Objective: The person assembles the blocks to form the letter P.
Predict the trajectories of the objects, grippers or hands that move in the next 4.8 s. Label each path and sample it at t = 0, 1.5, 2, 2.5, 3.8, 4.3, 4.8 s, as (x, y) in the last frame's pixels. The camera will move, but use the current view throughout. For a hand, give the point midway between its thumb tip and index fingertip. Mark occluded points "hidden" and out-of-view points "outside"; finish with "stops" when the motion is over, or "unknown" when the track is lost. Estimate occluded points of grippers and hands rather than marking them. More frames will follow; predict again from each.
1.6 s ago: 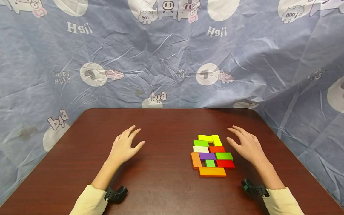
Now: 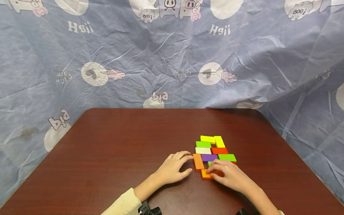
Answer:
short orange block: (198, 162) (172, 151) (174, 153) stops
long orange block: (213, 174) (177, 174) stops
green block: (203, 145) (203, 145) (203, 145) (203, 145) (185, 139) (172, 137) (173, 141)
left hand: (197, 164) (177, 158) (178, 164) (179, 164) (181, 168) unknown
right hand: (212, 175) (180, 172) (178, 170) (179, 166) (186, 142) (176, 141) (177, 144)

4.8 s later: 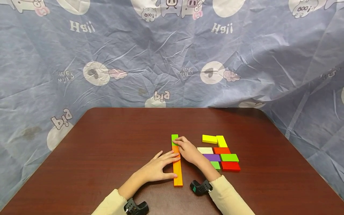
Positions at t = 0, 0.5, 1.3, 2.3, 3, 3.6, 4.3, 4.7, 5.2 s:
yellow block: (210, 139) (210, 139) (204, 138) (180, 127) (174, 130) stops
right hand: (179, 144) (180, 143) (199, 139) (182, 133) (178, 135) (179, 136) (179, 137) (187, 136) (206, 148)

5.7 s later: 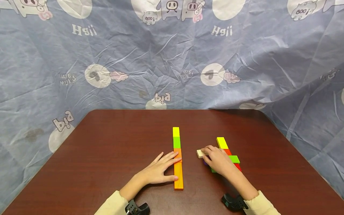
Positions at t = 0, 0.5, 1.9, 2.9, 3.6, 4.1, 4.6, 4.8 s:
green block: (177, 142) (177, 142) (177, 142) (177, 142) (177, 142) (182, 147) stops
cream white block: (202, 153) (193, 148) (187, 124) (178, 122) (176, 124) (180, 126) stops
right hand: (206, 154) (196, 149) (190, 131) (180, 127) (180, 130) (184, 133) stops

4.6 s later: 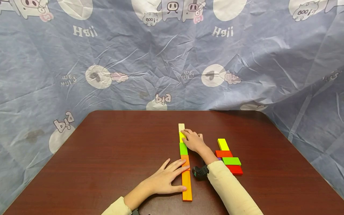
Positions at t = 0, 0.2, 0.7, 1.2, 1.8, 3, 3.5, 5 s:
yellow block: (223, 145) (223, 145) (223, 145) (223, 145) (223, 145) (206, 138) (197, 136) (192, 131)
right hand: (185, 135) (185, 135) (185, 136) (186, 139) (196, 137) (211, 142) (204, 139) (195, 133)

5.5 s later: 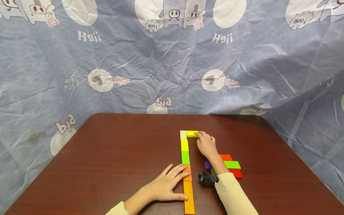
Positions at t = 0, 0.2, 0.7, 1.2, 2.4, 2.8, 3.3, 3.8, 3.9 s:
red-orange block: (226, 157) (226, 157) (226, 157) (226, 157) (211, 149) (207, 140) (205, 136) stops
right hand: (200, 136) (203, 137) (201, 138) (206, 140) (216, 150) (213, 143) (211, 139) stops

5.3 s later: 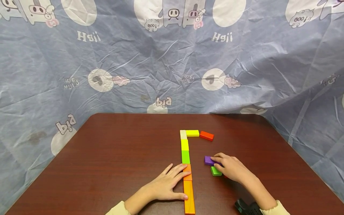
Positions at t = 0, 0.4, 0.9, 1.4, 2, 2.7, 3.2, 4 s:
purple block: (212, 161) (214, 153) (214, 147) (218, 145) stops
right hand: (217, 161) (219, 154) (220, 149) (224, 147) (224, 145) (224, 144) (225, 142) (232, 165)

